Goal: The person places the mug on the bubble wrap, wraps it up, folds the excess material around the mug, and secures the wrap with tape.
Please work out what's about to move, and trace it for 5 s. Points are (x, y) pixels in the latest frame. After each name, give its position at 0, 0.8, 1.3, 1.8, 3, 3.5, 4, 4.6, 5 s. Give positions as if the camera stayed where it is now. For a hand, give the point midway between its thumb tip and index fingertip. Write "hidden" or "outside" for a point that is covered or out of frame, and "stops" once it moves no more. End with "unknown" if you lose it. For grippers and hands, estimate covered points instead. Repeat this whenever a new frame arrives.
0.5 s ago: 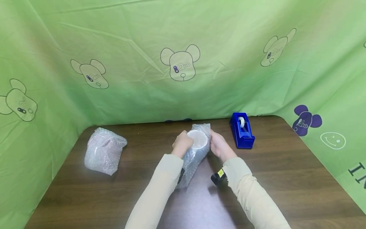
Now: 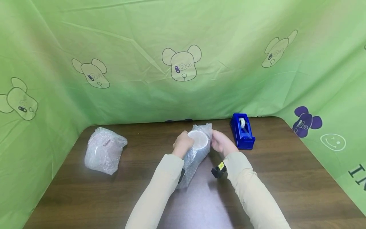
bubble wrap around a white mug: (194, 155) (194, 154) (194, 154) (194, 154) (193, 156) (189, 159) (185, 160) stops
left hand: (193, 138) (193, 138) (193, 138) (193, 138) (192, 135) (193, 134) (185, 153) (177, 166) (181, 170)

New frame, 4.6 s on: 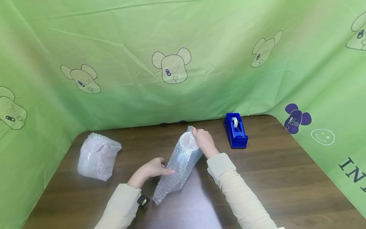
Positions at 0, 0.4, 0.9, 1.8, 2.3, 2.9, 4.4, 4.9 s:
bubble wrap around a white mug: (180, 163) (181, 163) (182, 160) (185, 157) (185, 156) stops
left hand: (172, 168) (176, 172) (176, 165) (175, 154) (180, 153) (185, 147) (192, 141) (194, 140)

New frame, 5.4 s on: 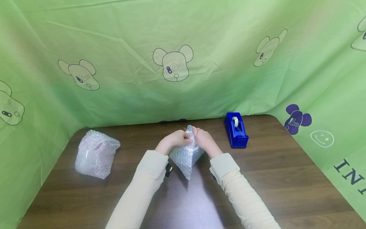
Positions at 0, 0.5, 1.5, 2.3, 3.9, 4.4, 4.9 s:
right hand: (198, 131) (198, 131) (209, 121) (248, 126) (243, 127) (244, 125) (246, 122)

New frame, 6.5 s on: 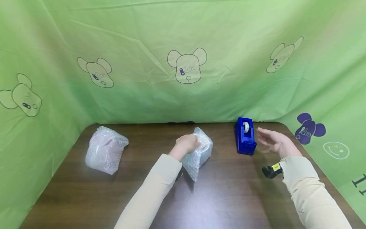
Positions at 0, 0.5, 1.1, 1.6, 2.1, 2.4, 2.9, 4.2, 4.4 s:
strip of clear tape: hidden hidden (253, 130) (253, 131) (255, 131) (256, 131) (258, 133) (252, 139) (251, 143)

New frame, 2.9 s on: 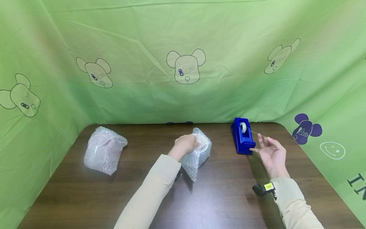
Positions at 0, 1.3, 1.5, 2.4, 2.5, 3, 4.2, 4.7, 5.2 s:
strip of clear tape: (256, 133) (250, 139) (250, 143) (250, 146) (250, 146) (250, 146) (246, 147) (215, 142) (198, 144)
right hand: (274, 140) (262, 148) (260, 149) (259, 151) (258, 151) (259, 151) (252, 148) (220, 145) (203, 146)

